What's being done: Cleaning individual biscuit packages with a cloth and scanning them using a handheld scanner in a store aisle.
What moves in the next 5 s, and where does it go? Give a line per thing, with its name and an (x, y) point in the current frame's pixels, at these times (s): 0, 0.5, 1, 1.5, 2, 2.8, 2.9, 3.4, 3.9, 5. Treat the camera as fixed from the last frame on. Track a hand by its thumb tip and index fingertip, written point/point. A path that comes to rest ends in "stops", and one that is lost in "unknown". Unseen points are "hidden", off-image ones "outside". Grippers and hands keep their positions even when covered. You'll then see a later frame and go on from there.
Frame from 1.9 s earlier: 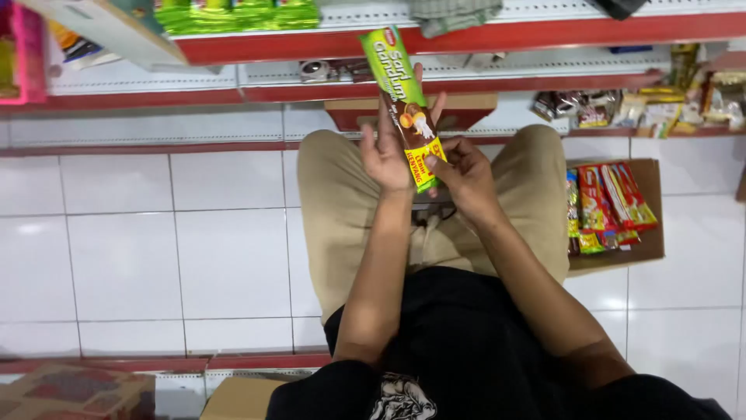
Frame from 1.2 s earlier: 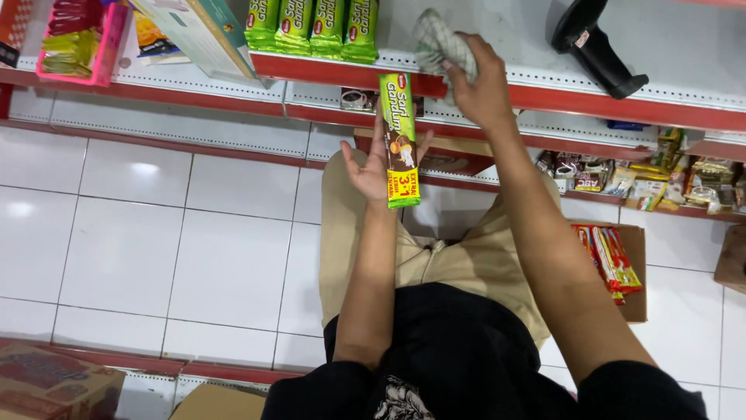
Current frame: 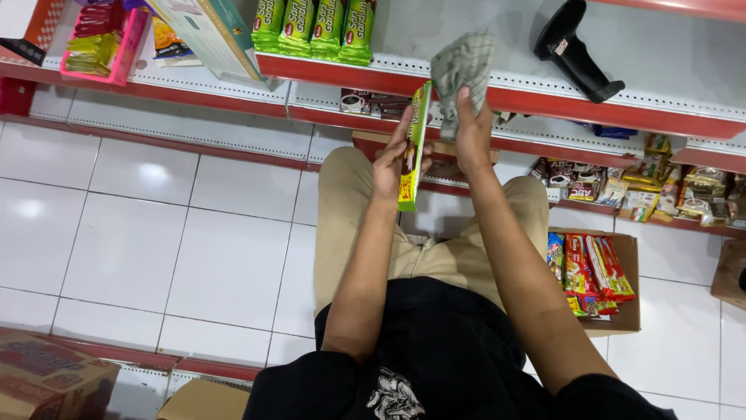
green Sari Gandum biscuit pack: (414, 146) (389, 138) (438, 147) (465, 141) (420, 114) (361, 120) (370, 116) (459, 146) (449, 147) (282, 30)
grey checked cloth: (462, 72) (378, 182) (450, 63) (490, 66) stops
black handheld barcode scanner: (574, 51) (574, 51) (574, 51) (562, 50) (547, 87) (431, 155) (453, 147) (580, 79) (608, 84) (608, 84)
left hand: (406, 144)/(407, 111) (343, 146)/(393, 121) (422, 136)/(446, 124) (444, 141)/(473, 120) (412, 131)/(397, 100) (361, 128)/(335, 121) (367, 127)/(343, 119) (439, 140)/(449, 142) (448, 157)/(442, 162) (275, 50)/(264, 46)
right hand: (466, 88)/(456, 79) (388, 208)/(383, 174) (450, 91)/(456, 58) (543, 81)/(570, 36) (527, 105)/(535, 90) (428, 176)/(426, 169) (449, 172)/(448, 157) (565, 98)/(588, 64) (457, 151)/(454, 137) (396, 62)/(401, 49)

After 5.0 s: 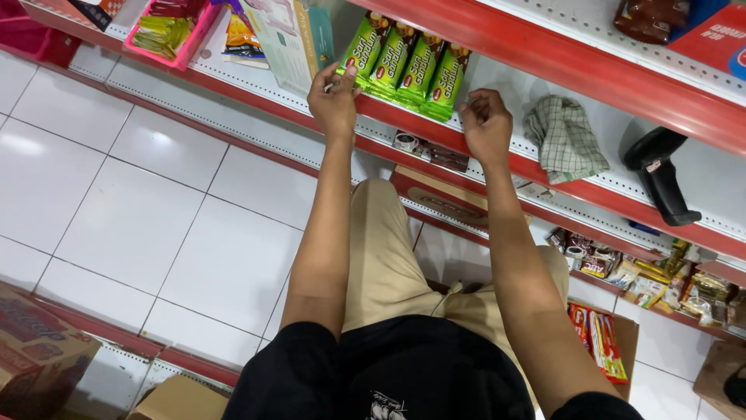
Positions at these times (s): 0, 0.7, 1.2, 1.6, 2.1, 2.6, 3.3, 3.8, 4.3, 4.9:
left hand: (353, 66)/(341, 60) (375, 69)/(365, 51) (360, 56)/(350, 44) (360, 59)/(350, 46) (409, 87)/(406, 74) (417, 102)/(423, 91) (437, 158)/(437, 145) (580, 298)/(586, 281) (585, 296)/(589, 276) (589, 291)/(592, 274)
right hand: (464, 105)/(472, 95) (451, 120)/(471, 78) (454, 117)/(465, 87) (448, 121)/(462, 88) (447, 120)/(461, 89) (446, 119)/(460, 88) (477, 166)/(482, 150) (556, 351)/(552, 349) (529, 353)/(526, 351) (514, 340)/(515, 336)

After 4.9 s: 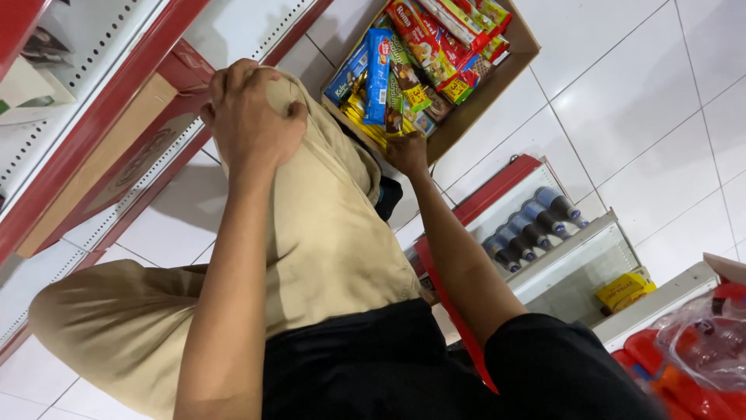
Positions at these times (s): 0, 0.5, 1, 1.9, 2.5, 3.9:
green Sari Gandum biscuit pack: hidden (417, 135) (159, 224) (31, 336) (125, 208) (69, 255)
left hand: (293, 109)/(277, 81) (309, 108)/(293, 75) (137, 205)/(165, 144) outside (75, 219)/(67, 189) (6, 260)/outside
right hand: (389, 144)/(389, 138) (425, 151)/(425, 140) (226, 312)/(171, 304) outside (16, 316)/outside outside

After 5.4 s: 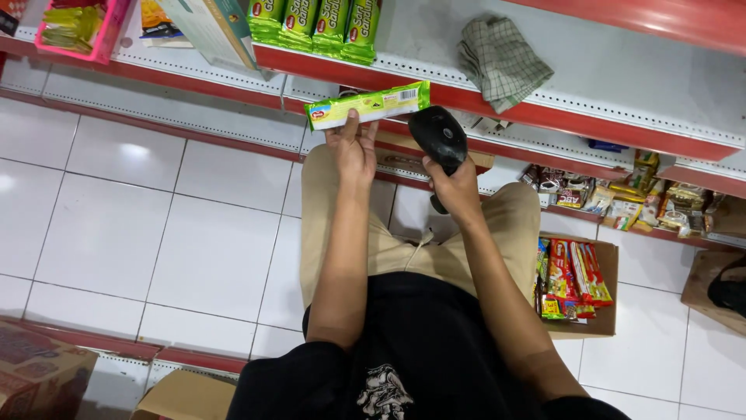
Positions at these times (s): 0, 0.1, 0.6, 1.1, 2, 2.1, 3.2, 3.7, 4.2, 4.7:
green Sari Gandum biscuit pack: (367, 106) (369, 107) (403, 128) (415, 142) (324, 28) (321, 20) (321, 7) (323, 6) (333, 13) (335, 11)
black handheld barcode scanner: (439, 149) (438, 149) (554, 98) (585, 68) (598, 75) stops
left hand: (353, 112)/(338, 105) (354, 114)/(338, 106) (390, 117)/(378, 99) (405, 119)/(426, 101) (315, 76)/(306, 73) (313, 64)/(307, 67) (316, 41)/(309, 42) outside outside outside
right hand: (425, 158)/(428, 155) (425, 159)/(428, 156) (535, 123)/(554, 94) (557, 85)/(586, 55) (428, 36)/(430, 22) (423, 47)/(423, 35) (389, 68)/(393, 32) (389, 70)/(395, 30) (397, 71)/(398, 40) (397, 67)/(398, 37)

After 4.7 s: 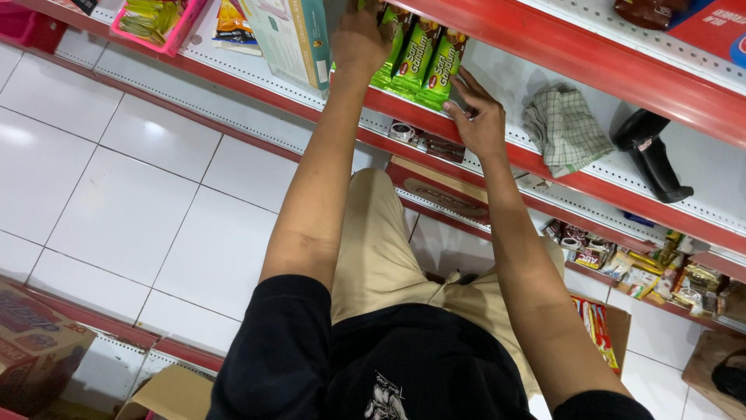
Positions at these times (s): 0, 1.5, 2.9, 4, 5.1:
green Sari Gandum biscuit pack: (393, 42) (393, 30) hidden hidden (356, 41)
green Sari Gandum biscuit pack: hidden hidden (531, 302) (591, 322) (413, 195)
grey checked cloth: (567, 129) (567, 129) (567, 129) (567, 129) (529, 122)
left hand: (388, 27)/(376, 5) (385, 18)/outside (558, 270)/(552, 262) (576, 268)/(568, 264) (391, 178)/(433, 160)
right hand: (443, 104)/(450, 77) (442, 104)/(466, 57) (516, 326)/(518, 324) (618, 366)/(597, 333) (494, 143)/(537, 109)

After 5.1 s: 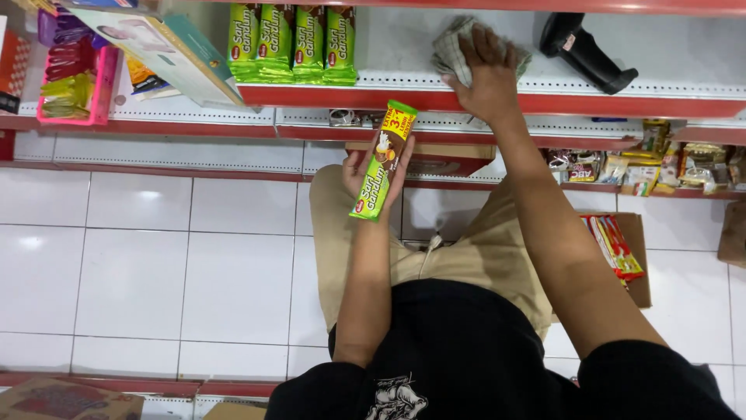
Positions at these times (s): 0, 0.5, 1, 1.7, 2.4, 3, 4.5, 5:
green Sari Gandum biscuit pack: (384, 161) (386, 149) (396, 149) (411, 135) (394, 124) (418, 149) (386, 138) (423, 152)
grey checked cloth: (466, 51) (372, 175) (378, 135) (437, 69) (386, 167) (464, 57) (475, 62) (475, 62)
black handheld barcode scanner: (582, 52) (582, 52) (582, 52) (582, 52) (582, 52) (582, 52) (430, 128) (572, 65)
left hand: (352, 151)/(387, 121) (343, 153)/(380, 124) (361, 134)/(381, 111) (389, 127)/(401, 103) (359, 136)/(388, 113) (409, 154)/(421, 126) (392, 130)/(381, 121) (420, 132)/(430, 131)
right hand: (439, 84)/(466, 35) (369, 204)/(363, 164) (381, 166)/(369, 129) (447, 82)/(434, 68) (386, 195)/(385, 153) (466, 70)/(490, 27) (448, 149)/(447, 123) (557, 87)/(583, 49)

